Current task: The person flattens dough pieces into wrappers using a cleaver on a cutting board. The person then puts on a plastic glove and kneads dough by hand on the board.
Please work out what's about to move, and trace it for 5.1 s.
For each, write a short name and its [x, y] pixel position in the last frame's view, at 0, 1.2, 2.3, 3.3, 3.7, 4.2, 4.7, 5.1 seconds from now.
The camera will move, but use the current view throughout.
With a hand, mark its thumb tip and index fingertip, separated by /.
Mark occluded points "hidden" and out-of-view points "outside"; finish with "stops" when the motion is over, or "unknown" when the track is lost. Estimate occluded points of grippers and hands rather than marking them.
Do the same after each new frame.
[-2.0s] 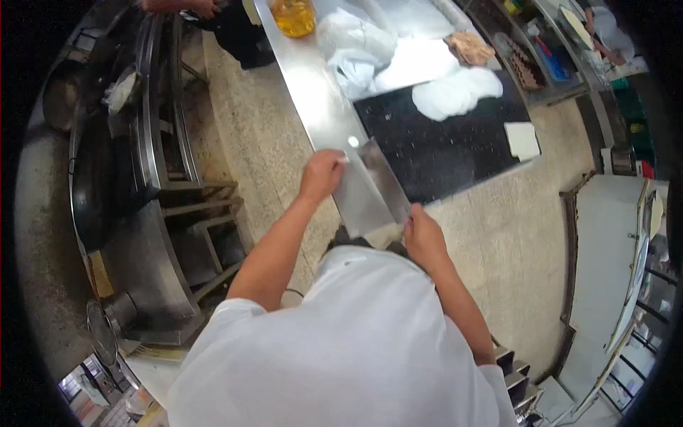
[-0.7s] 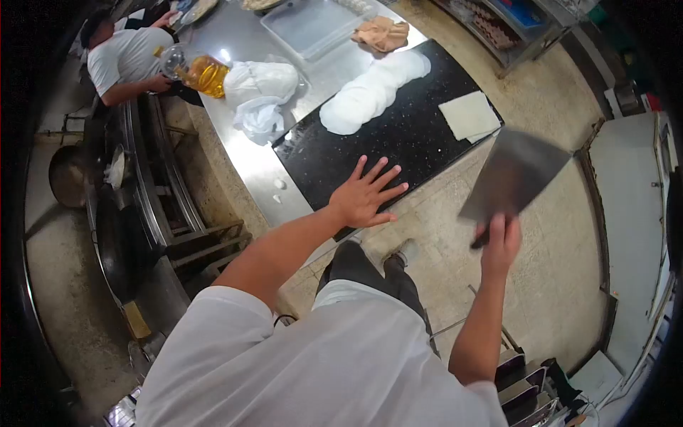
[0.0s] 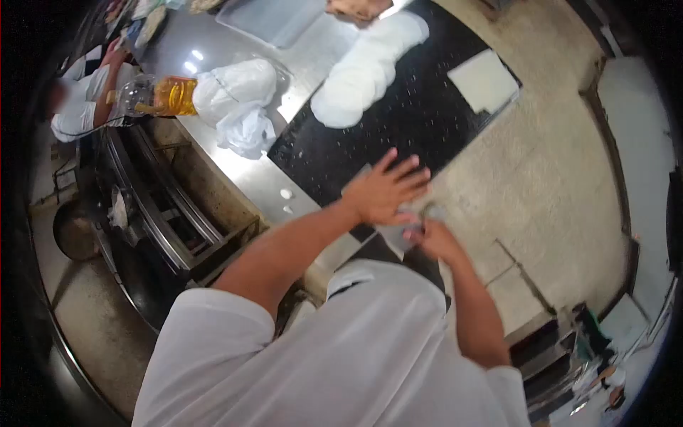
steel cleaver with black handle: [393, 222] [411, 181] [413, 187] [432, 179] [421, 232] [396, 203] [399, 157] [386, 154]
round white dough wrapper: hidden [379, 201] [379, 201] [379, 201] [369, 192] [369, 193] [350, 100] hidden
pile of white dough wrappers: [366, 68] [366, 68] [366, 68] [366, 68] [366, 68] [366, 68] [366, 68] [379, 58]
left hand: [407, 226]/[422, 198] [426, 176]/[437, 143] [433, 175]/[443, 143] [450, 173]/[464, 137] [382, 184]/[372, 172] [367, 181]/[367, 167] [347, 99]/[333, 79] [378, 71]/[367, 49]
right hand: [405, 235]/[410, 224] [411, 215]/[437, 186] [417, 215]/[439, 192] [425, 205]/[452, 188] [419, 275]/[437, 267] [411, 223]/[419, 207] [449, 145]/[437, 134] [423, 94]/[411, 77]

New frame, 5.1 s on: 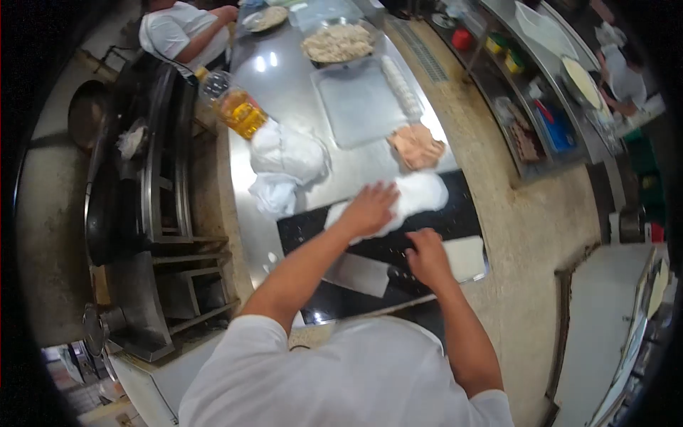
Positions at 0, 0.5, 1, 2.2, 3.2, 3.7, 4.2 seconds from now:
pile of white dough wrappers: [399, 203] [393, 210] [396, 213] [394, 208] [344, 231] [352, 220] [390, 231]
left hand: [391, 214]/[395, 192] [385, 214]/[391, 203] [387, 199]/[385, 198] [378, 213]/[379, 207] [321, 217]/[325, 210] [313, 208]/[342, 198] [347, 225]/[383, 206]
right hand: [410, 251]/[410, 236] [414, 183]/[420, 169] [415, 179]/[421, 172] [415, 184]/[418, 166] [424, 211]/[427, 203] [428, 224]/[429, 209] [456, 247]/[453, 231]

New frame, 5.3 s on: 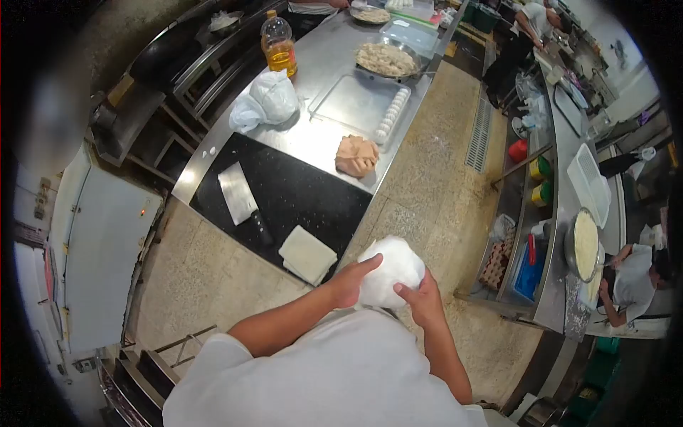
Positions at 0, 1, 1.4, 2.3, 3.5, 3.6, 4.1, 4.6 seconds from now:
left hand: [380, 254]/[394, 260] [283, 256]/[292, 253] [264, 293]/[272, 294] [178, 281]/[181, 273] [185, 159]/[189, 160] [188, 152]/[193, 150] [223, 175]/[225, 174] [243, 247]/[243, 245]
right hand: [394, 285]/[403, 259] [331, 189]/[328, 185] [276, 278]/[274, 276] [177, 286]/[177, 286] [294, 114]/[290, 117] [265, 117]/[267, 121] [232, 174]/[242, 166] [297, 178]/[273, 185]

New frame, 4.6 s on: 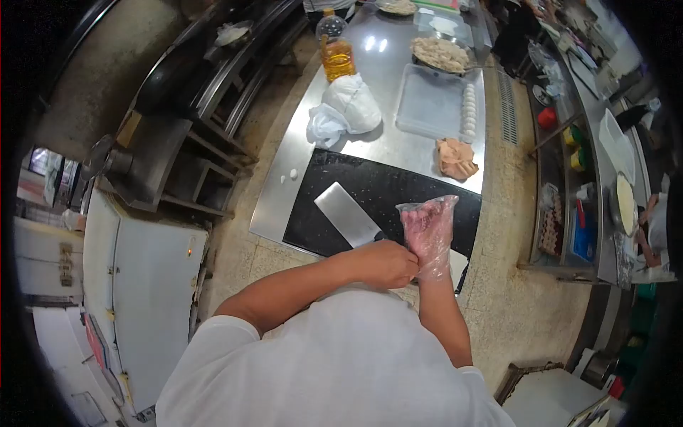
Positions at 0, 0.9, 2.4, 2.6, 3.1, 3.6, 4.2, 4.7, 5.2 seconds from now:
steel cleaver with black handle: [350, 217] [428, 252] [454, 246] stops
white plastic bag of dough: [348, 107] [348, 107] [349, 105] [352, 106] [324, 96] [331, 132] [340, 130] [337, 123] [355, 122]
left hand: [408, 278]/[403, 275] [363, 222]/[369, 229] [343, 128]/[339, 119] [349, 130]/[353, 126] [341, 140]/[353, 131] [317, 85]/[331, 85] [280, 66]/[324, 69] [303, 73]/[324, 76] [350, 110]/[357, 108]
right hand: [451, 197]/[429, 208] [398, 296]/[406, 302] [339, 205]/[352, 200] [347, 204]/[356, 205] [380, 195]/[371, 197] [407, 131]/[383, 121] [358, 174]/[374, 168] [351, 148]/[365, 148] [355, 132]/[361, 119]

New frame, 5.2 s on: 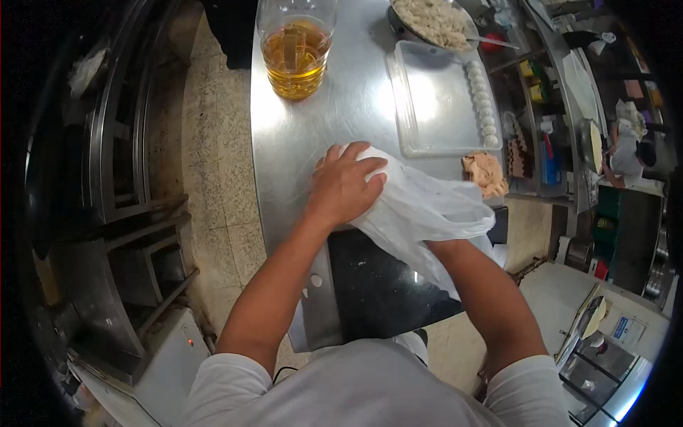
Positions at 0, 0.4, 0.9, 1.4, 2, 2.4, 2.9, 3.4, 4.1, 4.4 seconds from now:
white plastic bag of dough: [397, 201] [402, 201] [390, 207] [396, 197] [380, 190] [368, 181] [335, 198] [318, 198] [337, 150] [352, 154]
large lump of white dough: hidden hidden hidden hidden hidden [504, 334] [428, 289] [430, 288] stops
left hand: [381, 178]/[381, 162] [379, 185]/[382, 172] [355, 184]/[359, 169] [376, 195]/[375, 163] [391, 195]/[393, 175] [408, 210]/[426, 174] [347, 241]/[338, 219] [292, 213]/[297, 202] [326, 254]/[326, 226] [318, 301]/[322, 289]
right hand: [388, 203]/[386, 175] [392, 189]/[390, 163] [371, 214]/[374, 186] [374, 186]/[377, 169] [413, 228]/[419, 219] [508, 330]/[516, 327] [428, 266]/[430, 261] [339, 163]/[333, 157] [339, 121]/[363, 107] [360, 283]/[382, 244]

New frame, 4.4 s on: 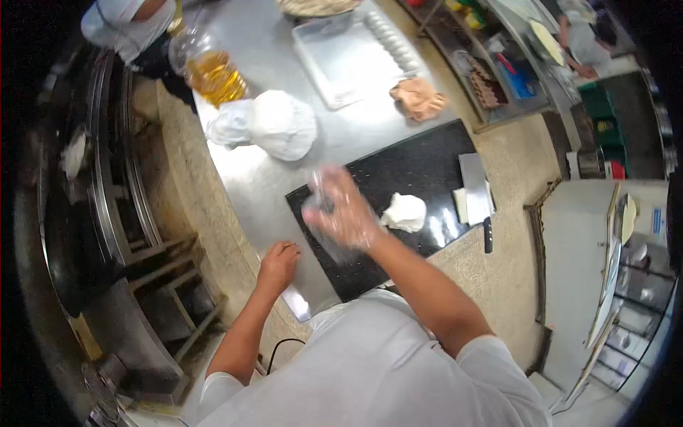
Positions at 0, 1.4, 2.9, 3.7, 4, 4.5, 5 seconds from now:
large lump of white dough: [404, 212] [404, 212] [410, 219] [427, 240] [409, 236] [403, 217] [390, 246]
left hand: [298, 262]/[298, 249] [442, 281]/[443, 276] [419, 214]/[418, 204] [421, 222]/[409, 212] [432, 220]/[415, 200] [434, 203]/[421, 176] [372, 219]/[377, 214]
right hand: [306, 218]/[317, 179] [429, 276]/[423, 272] [366, 212]/[367, 199] [415, 222]/[416, 213] [392, 214]/[394, 197] [391, 201]/[391, 178] [378, 228]/[386, 217]

